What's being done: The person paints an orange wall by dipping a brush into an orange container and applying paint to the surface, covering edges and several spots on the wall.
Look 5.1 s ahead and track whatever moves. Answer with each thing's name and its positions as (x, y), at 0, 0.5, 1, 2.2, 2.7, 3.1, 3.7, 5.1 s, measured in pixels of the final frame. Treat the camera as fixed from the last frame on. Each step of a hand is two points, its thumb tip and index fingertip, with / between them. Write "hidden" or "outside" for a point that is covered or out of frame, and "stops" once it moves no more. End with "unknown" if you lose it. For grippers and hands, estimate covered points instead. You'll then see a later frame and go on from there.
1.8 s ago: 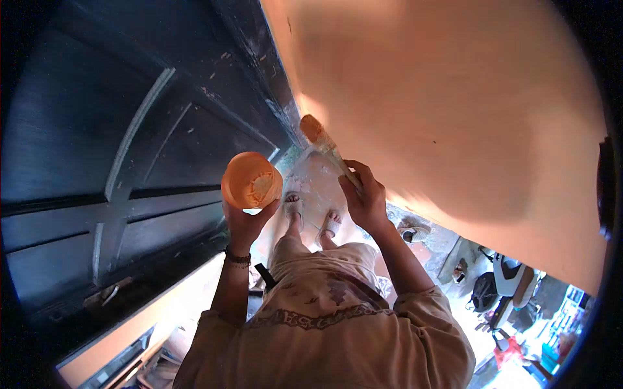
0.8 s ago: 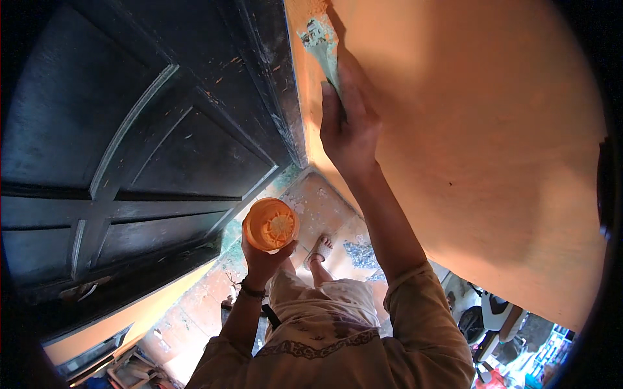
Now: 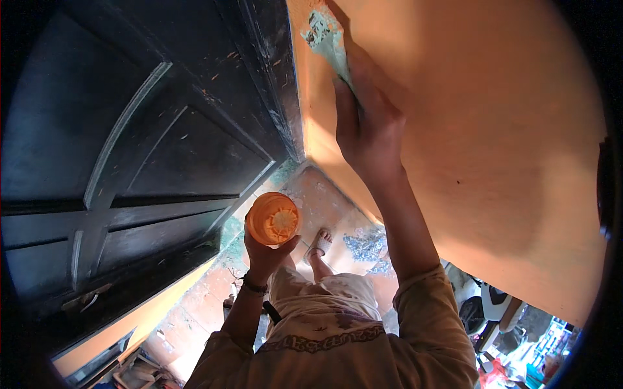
orange plastic paint cup: (274, 219) (276, 216) (273, 216) hidden (272, 225) (265, 229) (263, 230) (269, 245)
paintbrush with pale handle: (330, 44) (337, 74) (330, 75) (321, 111) (324, 146) (317, 124) (319, 112) (349, 235)
right hand: (337, 87)/(350, 52) (353, 113)/(359, 79) (339, 107)/(346, 78) (325, 133)/(331, 114) (332, 161)/(334, 148) (324, 136)/(324, 125) (326, 130)/(327, 112) (367, 260)/(362, 246)

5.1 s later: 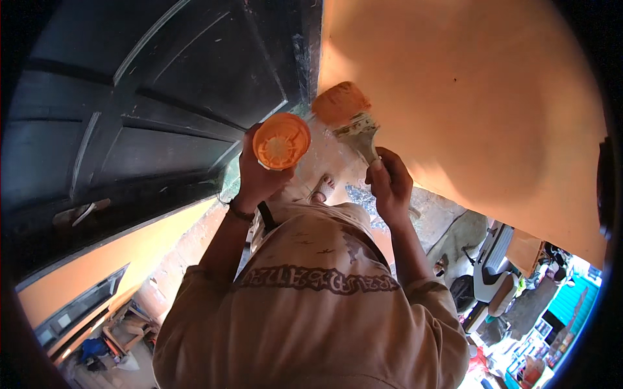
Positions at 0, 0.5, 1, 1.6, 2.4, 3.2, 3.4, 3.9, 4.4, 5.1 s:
orange plastic paint cup: (281, 141) (233, 154) (147, 185) (132, 161) (93, 165) (80, 119) (78, 128) (78, 130) (71, 132) (75, 139)
paintbrush with pale handle: (359, 136) (290, 172) (184, 182) (172, 147) (183, 115) (152, 119) hidden hidden hidden hidden
black panelled door: (131, 88) (131, 88) (131, 88) (131, 88) (111, 64) (97, 51) (87, 59) (83, 57) (83, 48) (85, 58)
left hand: (294, 160)/(268, 123) (248, 169)/(213, 139) (167, 194)/(129, 180) (146, 173)/(116, 157) (109, 163)/(84, 168) (93, 128)/(76, 119) (84, 131)/(73, 128) (76, 142)/(82, 127) (80, 140)/(68, 131) (72, 147)/(80, 128)
right hand: (375, 161)/(370, 151) (294, 205)/(300, 185) (204, 212)/(203, 191) (187, 165)/(194, 173) (195, 120)/(205, 122) (161, 118)/(158, 117) (162, 112)/(161, 111) unknown

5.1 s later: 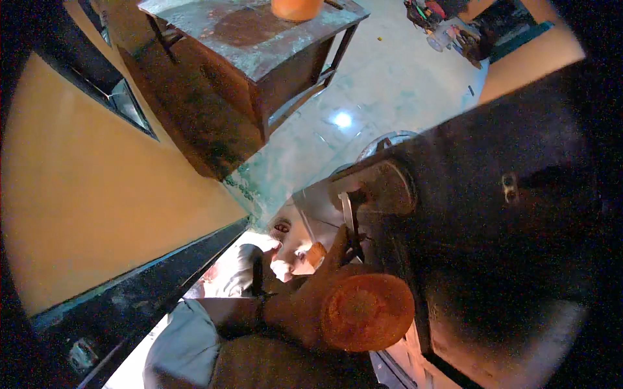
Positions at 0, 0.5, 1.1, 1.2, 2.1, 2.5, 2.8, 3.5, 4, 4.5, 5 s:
orange plastic paint cup: (368, 312) (364, 279) (316, 341) (316, 343) (326, 377) (336, 363) outside outside outside outside outside
paintbrush with pale handle: hidden (333, 312) (324, 345) (325, 349) (339, 371) (349, 373) outside outside outside outside hidden
black panelled door: (467, 292) (458, 335) (458, 367) stops
left hand: (357, 309)/(380, 279) (352, 324)/(360, 244) (302, 360)/(329, 332) (301, 360)/(328, 334) (310, 386)/(340, 370) (345, 358)/(348, 362) outside outside/(377, 388) outside outside outside

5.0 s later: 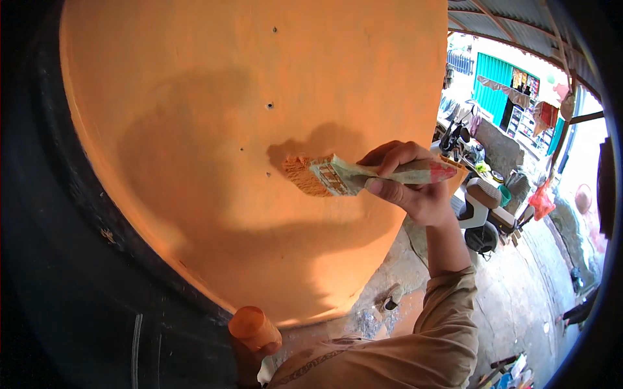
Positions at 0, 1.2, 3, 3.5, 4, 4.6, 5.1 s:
orange plastic paint cup: (254, 329) (277, 312) (221, 384) (231, 380) (249, 362) (291, 353) (315, 344)
paintbrush with pale handle: (352, 176) hidden (191, 101) (288, 222) (326, 271) (367, 268) (394, 192)
left hand: (284, 348)/(248, 312) (298, 327)/(267, 298) outside/(211, 372) outside/(219, 366) (270, 377)/(237, 353) (313, 366)/(276, 342) (335, 361)/(303, 333)

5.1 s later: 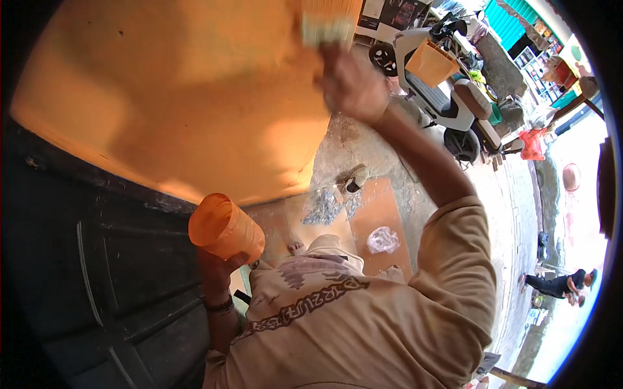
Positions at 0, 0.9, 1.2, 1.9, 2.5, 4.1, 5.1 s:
orange plastic paint cup: (225, 229) (227, 237) (236, 234) (234, 231) (241, 231) (180, 255) (205, 239)
paintbrush with pale handle: (327, 37) (331, 117) (336, 99) (324, 129) (324, 110) (208, 70) (251, 155)
left hand: (245, 253)/(216, 214) (248, 259)/(217, 224) (253, 259)/(226, 222) (253, 258)/(229, 219) (259, 259)/(233, 219) (204, 275)/(171, 242) (227, 261)/(195, 230)
right hand: (331, 81)/(314, 69) (329, 124)/(314, 117) (327, 119)/(321, 96) (319, 159)/(319, 154) (321, 146)/(315, 131) (232, 88)/(225, 92) (261, 175)/(258, 175)

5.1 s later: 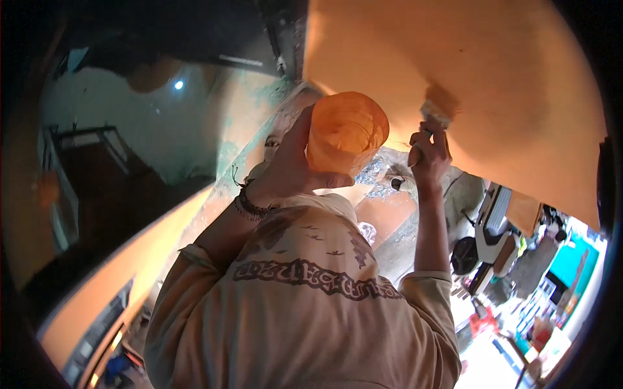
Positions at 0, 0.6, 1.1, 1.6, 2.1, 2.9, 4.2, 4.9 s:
orange plastic paint cup: (346, 133) (248, 198) (173, 273) (168, 293) (159, 276) (149, 296) (152, 298) (149, 289)
paintbrush with pale handle: (433, 118) (349, 131) (149, 287) (143, 314) (136, 291) (131, 308) (132, 310) (131, 302)
left hand: (349, 182)/(338, 108) (269, 231)/(227, 181) (199, 281)/(156, 267) (184, 294)/(156, 291) (168, 267)/(146, 273) (153, 284)/(136, 289) (159, 285)/(139, 289) (158, 280)/(138, 281)
right hand: (417, 136)/(418, 134) (367, 129)/(385, 113) (146, 290)/(126, 278) (143, 313)/(133, 309) (143, 294)/(135, 296) (136, 307)/(129, 310) (136, 312)/(129, 312) (137, 305)/(129, 305)

